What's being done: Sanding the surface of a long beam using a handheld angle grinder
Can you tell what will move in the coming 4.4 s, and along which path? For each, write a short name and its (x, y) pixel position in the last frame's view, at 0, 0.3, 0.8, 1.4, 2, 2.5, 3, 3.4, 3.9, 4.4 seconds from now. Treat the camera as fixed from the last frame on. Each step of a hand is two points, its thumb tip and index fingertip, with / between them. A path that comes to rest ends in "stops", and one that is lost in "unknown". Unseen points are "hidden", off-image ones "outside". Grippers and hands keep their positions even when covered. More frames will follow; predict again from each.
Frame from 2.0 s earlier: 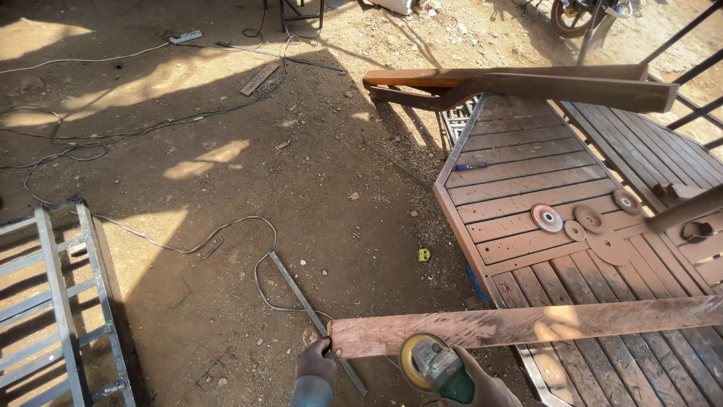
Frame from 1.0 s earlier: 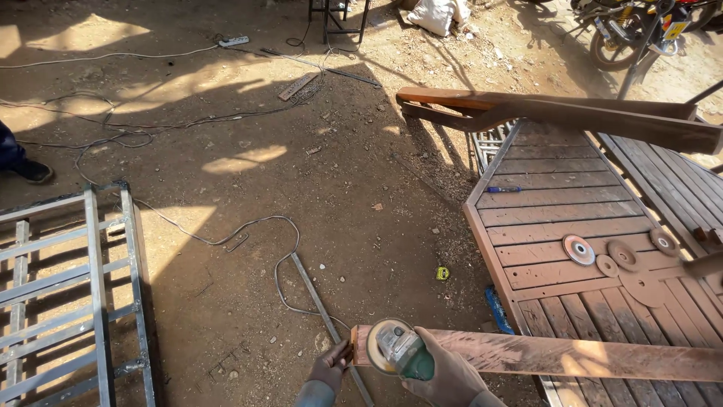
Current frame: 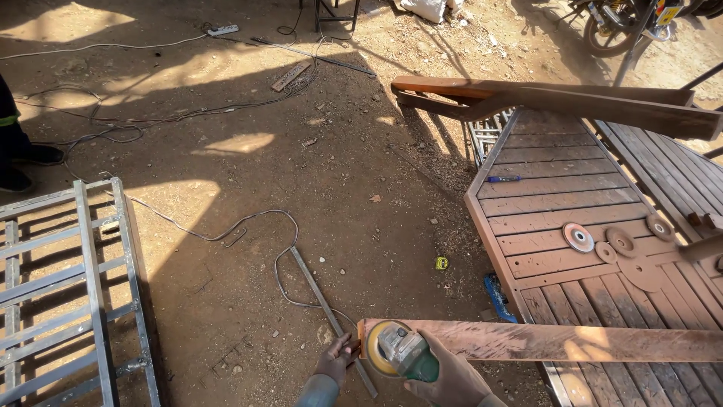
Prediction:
green angle grinder with yellow sanding disc: (402, 352) (400, 350) (415, 361) (459, 354) (457, 347) (395, 335) (495, 349) (467, 347) (468, 351) (491, 353)
left hand: (349, 348)/(350, 332) (348, 347)/(351, 332) (354, 348)/(353, 332) (369, 347)/(358, 333) (365, 347)/(353, 333) (326, 336)/(332, 335) (366, 345)/(351, 324) (370, 347)/(347, 324) stops
right hand: (407, 384)/(421, 328) (406, 384)/(420, 327) (419, 391)/(433, 335) (461, 388)/(480, 335) (462, 382)/(474, 326) (403, 370)/(409, 310) (501, 380)/(514, 330) (473, 381)/(485, 325) (479, 385)/(484, 326) (499, 384)/(507, 331)

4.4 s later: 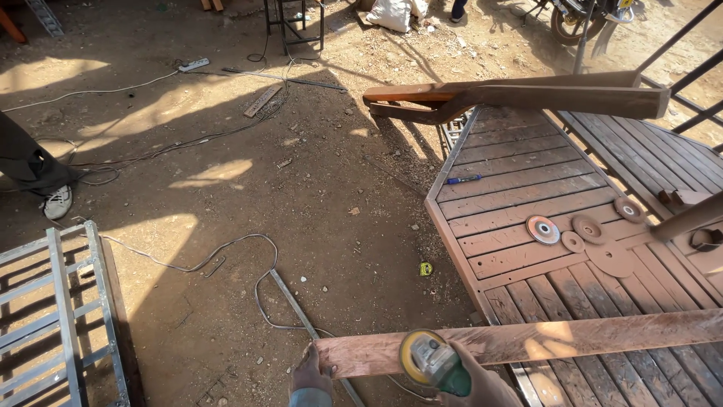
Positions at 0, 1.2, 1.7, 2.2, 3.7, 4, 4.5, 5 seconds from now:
green angle grinder with yellow sanding disc: (435, 363) (453, 379) (460, 380) (457, 376) (459, 369) (486, 369) (475, 365) (443, 348)
left hand: (331, 366)/(311, 340) (353, 383)/(361, 351) (357, 391)/(364, 348) (362, 396)/(365, 347) (385, 339)/(382, 357) (365, 376)/(355, 349) (365, 383)/(363, 351) (371, 388)/(370, 350)
right hand: (441, 396)/(453, 338) outside/(469, 354) outside/(475, 353) outside/(472, 350) (468, 405)/(476, 345) (490, 404)/(499, 347) (481, 397)/(492, 341) (449, 386)/(463, 328)

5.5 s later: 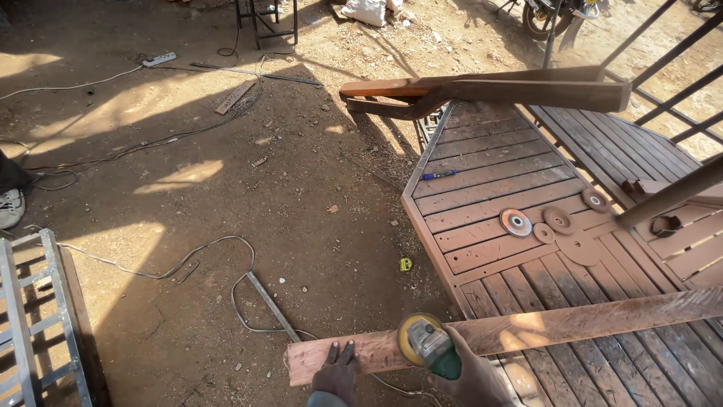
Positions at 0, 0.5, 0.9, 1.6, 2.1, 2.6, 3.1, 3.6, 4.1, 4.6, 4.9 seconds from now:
green angle grinder with yellow sanding disc: (429, 345) (426, 338) (462, 340) (503, 336) (446, 346) (444, 339) (499, 347) (472, 365) (467, 374) (501, 359) (472, 360)
left hand: (352, 390)/(357, 355) (353, 379)/(358, 354) (353, 376)/(362, 353) (367, 382)/(380, 356) (365, 381)/(365, 347) (364, 394)/(357, 346) (367, 391)/(372, 350) (365, 392)/(373, 350) (369, 390)/(379, 353) (377, 394)/(383, 351) (381, 393)/(389, 350)
right hand: (430, 379)/(445, 324) (428, 371)/(443, 320) (461, 368)/(480, 326) (501, 361)/(520, 318) (451, 381)/(460, 323) (450, 376)/(458, 318) (499, 376)/(516, 329) (478, 403)/(489, 344) outside/(481, 348) (508, 393)/(511, 336) (487, 396)/(485, 334)

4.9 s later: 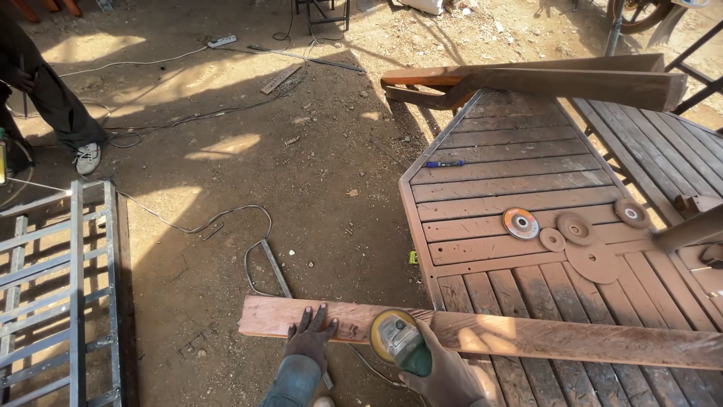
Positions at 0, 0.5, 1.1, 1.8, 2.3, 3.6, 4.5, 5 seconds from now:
green angle grinder with yellow sanding disc: (401, 341) (408, 337) (443, 342) (431, 326) (420, 332) (445, 336) (454, 329) (468, 333)
left hand: (316, 358)/(337, 321) (319, 354)/(339, 321) (305, 349)/(311, 313) (318, 361)/(339, 323) (325, 362)/(341, 325) (333, 362)/(342, 327) (319, 345)/(342, 328) (321, 345)/(342, 328)
right hand: (405, 378)/(423, 320) (405, 370)/(431, 317) (429, 369)/(468, 329) (423, 358)/(453, 311) (417, 364)/(445, 319) (440, 361)/(468, 320) (451, 354)/(473, 312) (464, 359)/(489, 314)

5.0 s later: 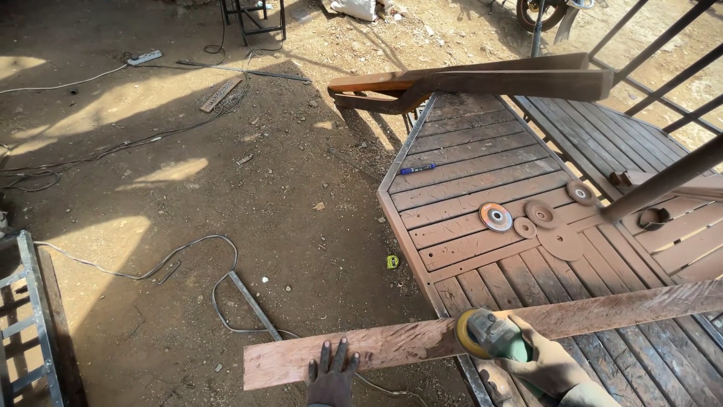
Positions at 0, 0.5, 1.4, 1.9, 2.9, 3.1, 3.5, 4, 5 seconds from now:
green angle grinder with yellow sanding disc: (491, 336) (484, 331) (441, 340) (447, 350) (444, 345) (442, 345) (450, 344) (461, 346) (410, 358)
left hand: (340, 378)/(357, 355) (346, 382)/(357, 355) (338, 390)/(351, 353) (336, 379)/(354, 353) (343, 390)/(354, 353) (341, 388)/(355, 353) (338, 388)/(355, 352) (339, 385)/(357, 352) (330, 382)/(337, 338)
right hand: (495, 363)/(505, 314) (492, 358)/(502, 310) (448, 373)/(454, 316) (456, 381)/(460, 322) (452, 377)/(457, 321) (449, 377)/(455, 321) (456, 375)/(466, 321) (465, 374)/(474, 321) (419, 396)/(427, 329)

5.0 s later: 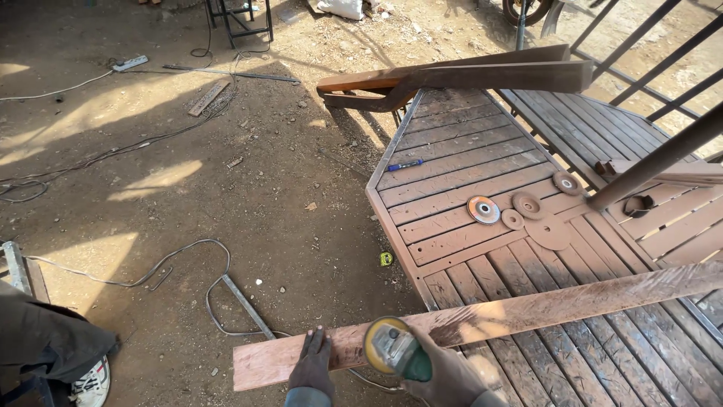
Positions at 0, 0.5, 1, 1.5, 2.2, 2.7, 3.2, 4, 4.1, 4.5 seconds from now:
green angle grinder with yellow sanding disc: (396, 349) (413, 346) (402, 345) (412, 350) (418, 343) (381, 348) (457, 339) (421, 360) (409, 365) (442, 361)
right hand: (407, 386)/(413, 320) (416, 376)/(431, 319) (406, 380)/(423, 324) (415, 381)/(431, 327) (420, 375)/(437, 321) (387, 381)/(398, 320) (456, 368)/(476, 319) (423, 393)/(442, 336) (414, 393)/(429, 338) (439, 397)/(463, 341)

